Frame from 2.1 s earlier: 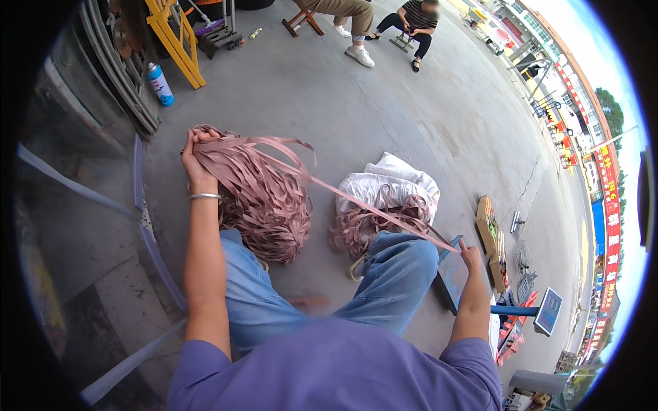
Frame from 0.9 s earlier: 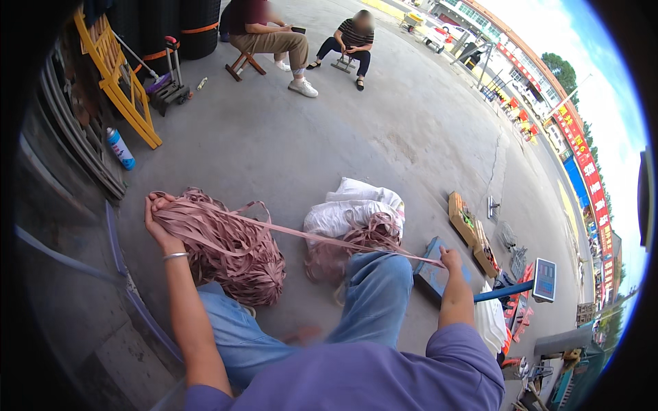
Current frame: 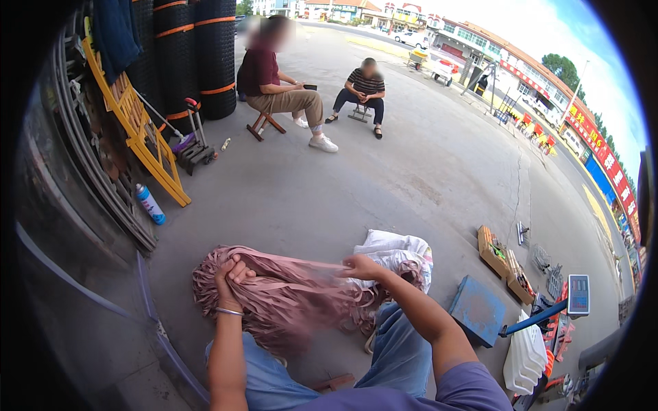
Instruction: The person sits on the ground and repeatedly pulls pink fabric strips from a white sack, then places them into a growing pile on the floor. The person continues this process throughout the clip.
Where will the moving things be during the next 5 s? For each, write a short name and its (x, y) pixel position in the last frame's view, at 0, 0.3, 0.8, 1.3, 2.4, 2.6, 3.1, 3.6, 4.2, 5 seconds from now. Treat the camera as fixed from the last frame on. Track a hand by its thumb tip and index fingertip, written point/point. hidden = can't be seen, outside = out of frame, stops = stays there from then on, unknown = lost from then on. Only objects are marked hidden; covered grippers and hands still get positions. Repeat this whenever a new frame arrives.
bundle of pink fabric strips: (273, 290) (240, 290) (265, 297) (241, 282) (250, 278) (240, 282) (256, 291) (255, 291) (221, 279) (228, 288)
left hand: (229, 262)/(233, 260) (191, 252)/(196, 239) (230, 259)/(249, 250) (190, 246)/(192, 244) (197, 242)/(203, 247) (194, 246)/(200, 239) (211, 248)/(232, 250) (207, 253)/(209, 250) (199, 248)/(199, 226) (204, 255)/(217, 233)
right hand: (340, 276)/(351, 273) (469, 317)/(479, 314) (255, 268)/(262, 262) (457, 302)/(467, 298) (462, 301)/(471, 298) (485, 312)/(492, 312) (276, 297)/(277, 290) (384, 276)/(394, 277) (378, 306)/(381, 304) (380, 246)/(385, 246)

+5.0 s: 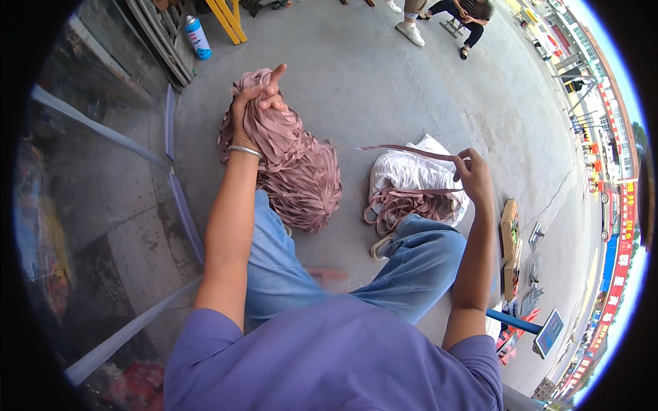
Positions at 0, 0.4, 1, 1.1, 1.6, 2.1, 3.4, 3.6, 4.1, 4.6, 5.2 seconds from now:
bundle of pink fabric strips: (273, 134) (298, 145) (283, 130) (265, 127) (302, 149) (324, 159) (297, 136) (288, 142) (309, 160) (278, 136) (301, 142)
left hand: (260, 87)/(285, 66) (294, 98)/(317, 86) (237, 76)/(251, 58) (217, 79)/(230, 60) (291, 93)/(298, 96) (293, 96)/(298, 98) (241, 82)/(244, 79) (233, 81)/(236, 80) (288, 99)/(305, 112) (217, 81)/(220, 85) (270, 74)/(301, 83)
right hand: (455, 159)/(458, 161) (338, 150)/(341, 146) (465, 225)/(473, 225) (492, 266)/(498, 266) (361, 182)/(362, 177) (400, 156)/(407, 159) (460, 216)/(463, 229) (480, 241)/(479, 255) (305, 111)/(314, 106) (474, 228)/(476, 236) (317, 116)/(319, 113)

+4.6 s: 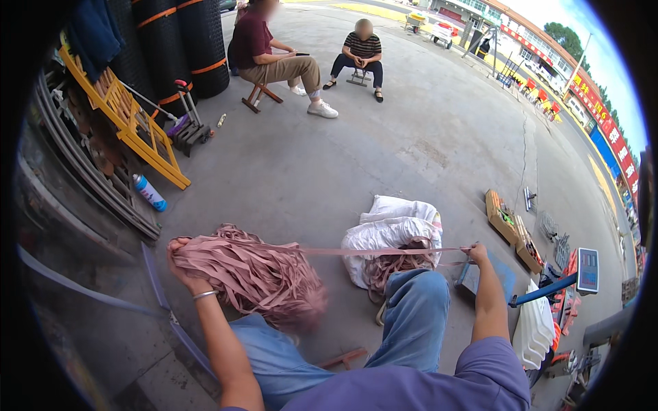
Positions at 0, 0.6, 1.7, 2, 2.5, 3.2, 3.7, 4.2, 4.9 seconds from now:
bundle of pink fabric strips: (239, 269) (252, 271) (247, 276) (278, 277) (245, 270) (281, 262) (240, 267) (270, 264) (211, 264)
left hand: (173, 243)/(176, 246) (205, 227)/(232, 223) (194, 238)/(197, 225) (235, 242)/(250, 241) (183, 240)/(187, 235) (217, 236)/(223, 233) (197, 231)/(203, 220) (223, 234)/(241, 228) (184, 231)/(192, 218)
right hand: (460, 248)/(466, 253) (251, 248)/(254, 243) (362, 280)/(367, 276) (247, 229)/(257, 222) (484, 277)/(493, 275) (333, 231)/(346, 233) (447, 272)/(453, 267) (246, 208)/(255, 204) (410, 268)/(418, 268)

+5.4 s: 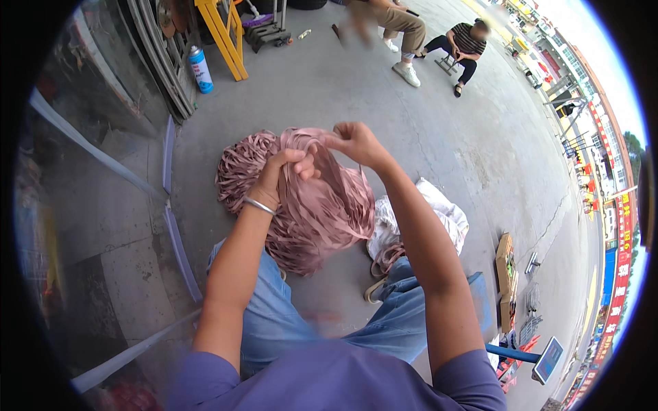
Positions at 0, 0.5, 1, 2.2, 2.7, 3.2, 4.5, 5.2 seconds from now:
bundle of pink fabric strips: (321, 200) (266, 181) (312, 208) (318, 205) (278, 176) (311, 203) (291, 186) (336, 219)
left hand: (297, 152)/(311, 150) (216, 129)/(220, 114) (283, 152)/(306, 155) (281, 147)/(320, 148) (226, 120)/(237, 105) (307, 157)/(329, 153) (267, 139)/(278, 122) (322, 197)/(342, 195)
right hand: (322, 146)/(338, 150) (469, 308)/(477, 306) (301, 156)/(309, 150) (306, 131)/(313, 128) (501, 298)/(493, 312) (337, 219)/(336, 212) (446, 267)/(444, 268) (357, 170)/(358, 177)

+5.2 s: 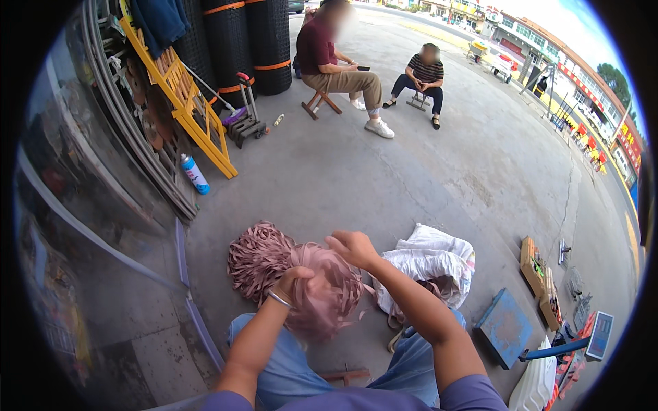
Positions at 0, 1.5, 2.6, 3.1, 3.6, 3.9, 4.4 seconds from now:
bundle of pink fabric strips: (324, 288) (266, 265) (265, 260) (268, 277) (301, 288) (306, 291) (324, 291)
left hand: (305, 272)/(322, 267) (221, 227)/(225, 213) (221, 225)/(222, 224) (242, 235)/(250, 232) (283, 260)/(299, 256) (282, 248)/(292, 257) (314, 256)/(329, 254)
right hand: (334, 241)/(339, 246) (509, 337)/(518, 335) (525, 370)/(535, 368) (382, 329)/(382, 329) (281, 248)/(280, 243) (375, 239)/(379, 241) (320, 250)/(320, 235)

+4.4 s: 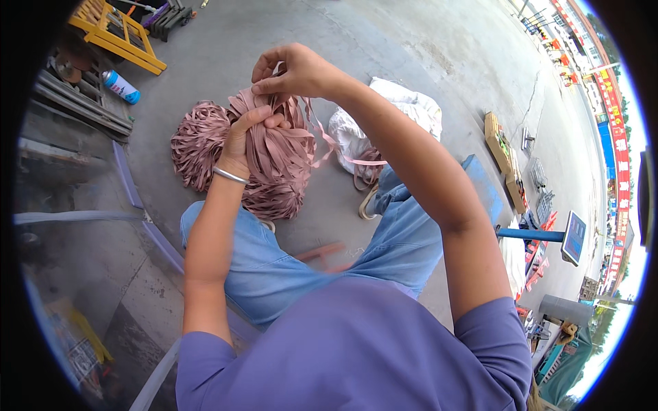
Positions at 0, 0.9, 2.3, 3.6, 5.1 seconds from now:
bundle of pink fabric strips: (276, 146) (269, 142) (285, 139) (152, 203) (269, 226)
white woven sack: (399, 113) (386, 121) (395, 117) stops
left hand: (254, 100)/(274, 96) (219, 148)/(226, 127) (287, 161)/(300, 145) (86, 167)/(85, 155) (196, 196)/(199, 194)
right hand: (262, 92)/(259, 77) (395, 135)/(389, 145) (371, 153)/(357, 119) (517, 172)/(519, 181) (420, 121)/(428, 129)

